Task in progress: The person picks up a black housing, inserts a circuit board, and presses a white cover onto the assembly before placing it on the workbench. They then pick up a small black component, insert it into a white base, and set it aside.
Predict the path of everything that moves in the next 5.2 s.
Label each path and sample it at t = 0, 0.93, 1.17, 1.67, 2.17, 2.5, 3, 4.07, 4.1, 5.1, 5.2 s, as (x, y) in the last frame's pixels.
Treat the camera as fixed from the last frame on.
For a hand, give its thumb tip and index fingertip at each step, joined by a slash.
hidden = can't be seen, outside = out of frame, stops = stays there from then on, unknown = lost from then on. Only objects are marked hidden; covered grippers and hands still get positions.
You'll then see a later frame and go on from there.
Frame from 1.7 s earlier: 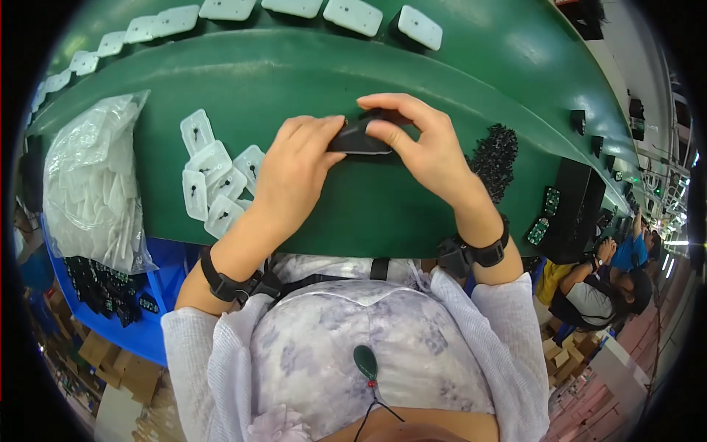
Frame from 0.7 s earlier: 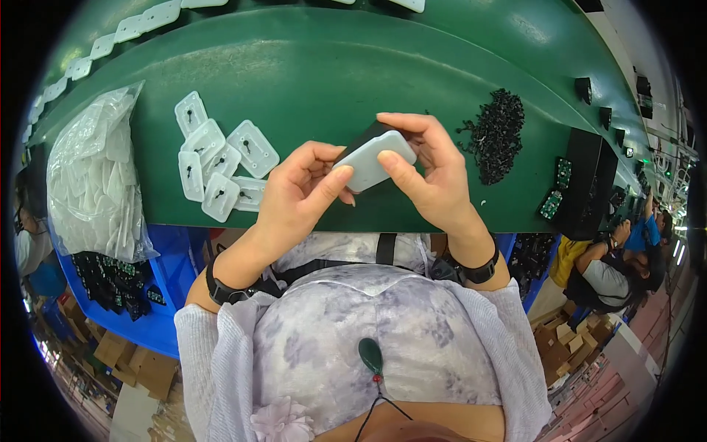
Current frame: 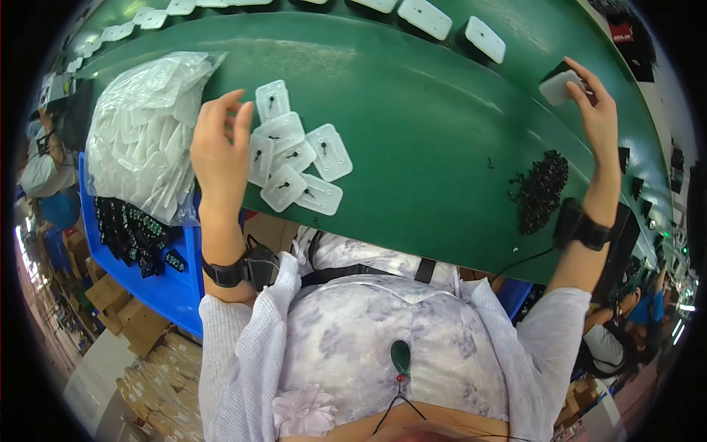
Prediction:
black housing with white cover: (561, 85) (519, 51) stops
white plastic cover: hidden hidden hidden (412, 151) (416, 171) (424, 183) (432, 168) (433, 192) (432, 194) (391, 173) (388, 175)
small black plastic pin: hidden hidden hidden hidden (460, 172) (434, 176) (428, 178) (426, 195) (425, 196) (396, 169) (393, 170)
left hand: (250, 106)/(244, 97) (140, 138)/(133, 138) (108, 137)/(101, 140) (400, 126)/(406, 116) (400, 157)/(405, 150) (423, 179)/(433, 172) (422, 181)/(425, 153) (419, 191)/(423, 187) (418, 193)/(422, 187) (394, 183)/(395, 133) (393, 195)/(398, 141)
right hand: (569, 83)/(564, 60) (592, 103)/(589, 85) (565, 182)/(566, 173) (478, 157)/(486, 148) (468, 180)/(472, 166) (441, 186)/(446, 176) (435, 189)/(444, 186) (428, 202)/(440, 192) (427, 201)/(440, 193) (574, 117)/(580, 108) (604, 126)/(612, 112)

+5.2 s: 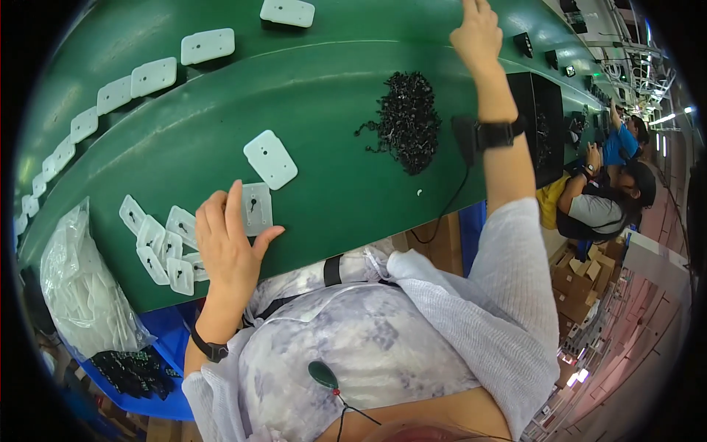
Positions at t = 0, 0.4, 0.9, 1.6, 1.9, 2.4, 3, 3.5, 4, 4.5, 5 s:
white plastic cover: (255, 209) (258, 202) (273, 196) (250, 214) (236, 224) (258, 199) (263, 208) (264, 223) hidden hidden hidden
black housing with circuit board: hidden (450, 6) (343, 88) (263, 187) (262, 199) (288, 163) (289, 159) (268, 205) (268, 211) (275, 215) (265, 218)
small black plastic pin: (253, 203) (257, 199) hidden hidden hidden (266, 194) (267, 204) hidden hidden hidden hidden
left hand: (272, 223)/(237, 179) (259, 224)/(252, 184) (261, 217)/(264, 182) (253, 186)/(254, 155) (256, 202)/(260, 166) (275, 218)/(237, 172) (263, 223)/(253, 187) (226, 229)/(229, 194) (234, 232)/(253, 202) (237, 237)/(256, 205) (240, 243)/(252, 210)
right hand: (466, 19)/outside (465, 2)/(456, 1) (374, 68)/(320, 87) (281, 189)/(263, 175) (293, 199)/(263, 180) (318, 153)/(284, 158) (308, 156)/(297, 143) (292, 214)/(273, 190) (290, 219)/(267, 197) (295, 224)/(271, 200) (288, 230)/(267, 207)

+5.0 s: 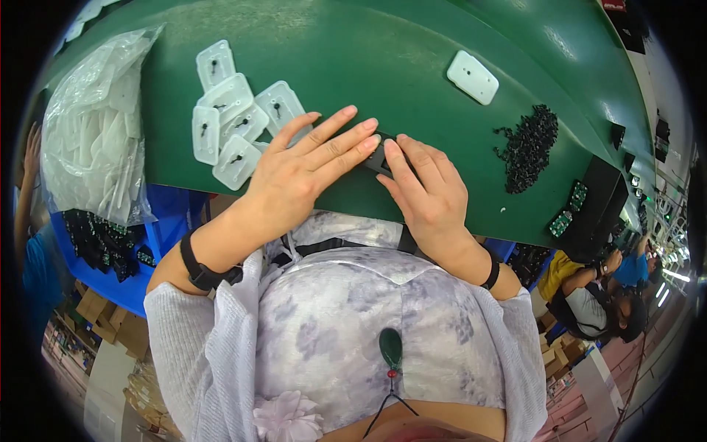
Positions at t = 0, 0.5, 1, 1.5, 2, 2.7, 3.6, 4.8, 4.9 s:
white plastic cover: hidden hidden (368, 152) (392, 160) (387, 173) (396, 168) (408, 177) outside outside
black housing with circuit board: (379, 155) (405, 147) (364, 122) (386, 130) (383, 144) (392, 136) (407, 147) (494, 0) outside
left hand: (333, 165)/(373, 139) (372, 156)/(387, 121) (367, 152)/(363, 114) (389, 159)/(378, 129) (391, 168)/(386, 121) (383, 168)/(380, 139) (394, 168)/(393, 124) (245, 64)/(209, 44) (246, 62)/(216, 35)
right hand: (389, 179)/(392, 145) (407, 157)/(409, 126) (393, 147)/(378, 111) (426, 153)/(399, 119) (429, 179)/(414, 130) (440, 159)/(413, 128) (447, 199)/(434, 129) outside outside

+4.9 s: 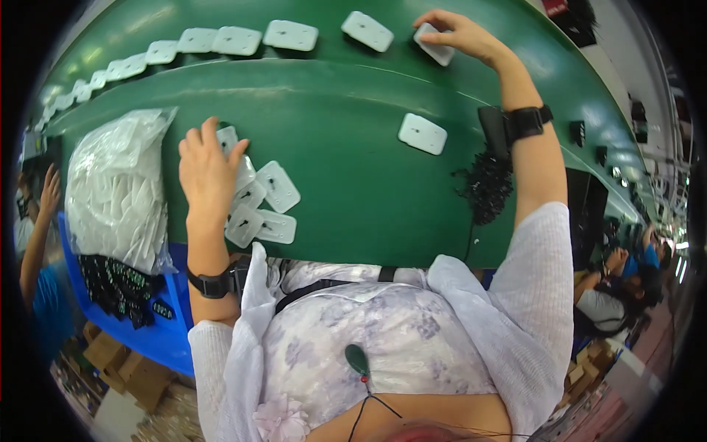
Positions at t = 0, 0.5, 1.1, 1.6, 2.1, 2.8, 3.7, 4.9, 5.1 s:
white plastic cover: (434, 44) (417, 43) stops
white plastic cover: (422, 134) (422, 134) (416, 129) (386, 162) (366, 176) (371, 173) (390, 192) (376, 157) (374, 157)
small black plastic pin: hidden hidden hidden (391, 184) (370, 186) (365, 181) (379, 194) (378, 157) (378, 157)
left hand: (238, 144)/(212, 122) (270, 134)/(272, 102) (394, 135)/(415, 122) (374, 184)/(391, 170) (363, 192)/(367, 178) (358, 188)/(360, 179) (368, 195)/(373, 184) (349, 171)/(366, 139) (350, 170)/(366, 138)
right hand: (425, 40)/(418, 28) (477, 118)/(481, 103) (450, 168)/(453, 164) (399, 187)/(404, 163) (377, 193)/(382, 185) (374, 185)/(382, 186) (383, 196)/(399, 189) (433, 143)/(443, 114) (437, 149)/(437, 118)

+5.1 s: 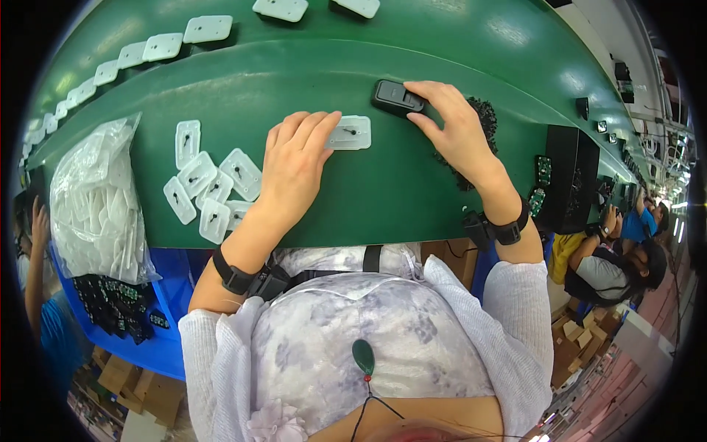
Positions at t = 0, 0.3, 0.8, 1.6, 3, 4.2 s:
white plastic cover: (346, 133) (344, 150) (344, 138) (344, 120) (352, 154) (393, 16)
black housing with circuit board: (399, 98) (349, 134) (349, 138) (338, 108) (345, 129) (388, 29)
left hand: (322, 149)/(335, 113) (308, 152)/(330, 116) (304, 162)/(335, 128) (329, 126)/(322, 100) (338, 162)/(330, 142) (189, 203)/(156, 173)
right hand: (414, 117)/(410, 84) (374, 146)/(359, 116) (370, 153)/(352, 123) (356, 117)/(342, 96) (356, 157)/(359, 102) (408, 2)/outside

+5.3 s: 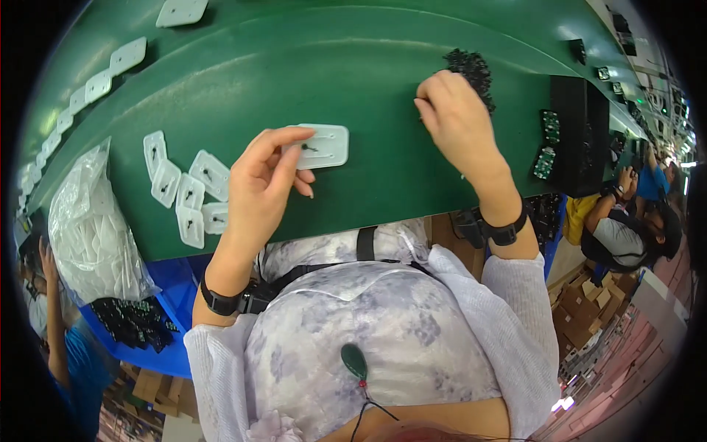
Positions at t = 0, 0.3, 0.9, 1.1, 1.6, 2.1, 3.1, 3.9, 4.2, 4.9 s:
white plastic cover: (319, 146) (318, 147) (302, 159) (300, 155) (307, 126) (311, 123) (318, 132) (328, 137) (346, 34) outside
black housing with circuit board: (544, 162) (544, 162) (544, 162) (543, 157) (377, 77) (357, 86) (315, 115) (312, 113) (334, 6) outside
small black plastic pin: hidden (390, 92) (415, 89) (415, 89) hidden hidden hidden hidden hidden hidden
left hand: (291, 150)/(298, 125) (300, 150)/(306, 126) (266, 137)/(253, 108) (311, 165)/(278, 115) (307, 158)/(297, 101) (291, 142)/(294, 95) (294, 141)/(290, 104) (317, 160)/(313, 136) (257, 154)/(233, 120) (167, 197)/(147, 186)
right hand: (418, 101)/(420, 97) (401, 92)/(402, 89) (543, 137)/(559, 142) (536, 154)/(556, 153) (380, 98)/(367, 63) (374, 108)/(363, 71) (322, 107)/(307, 86) (327, 139)/(317, 83) (354, 34)/outside outside

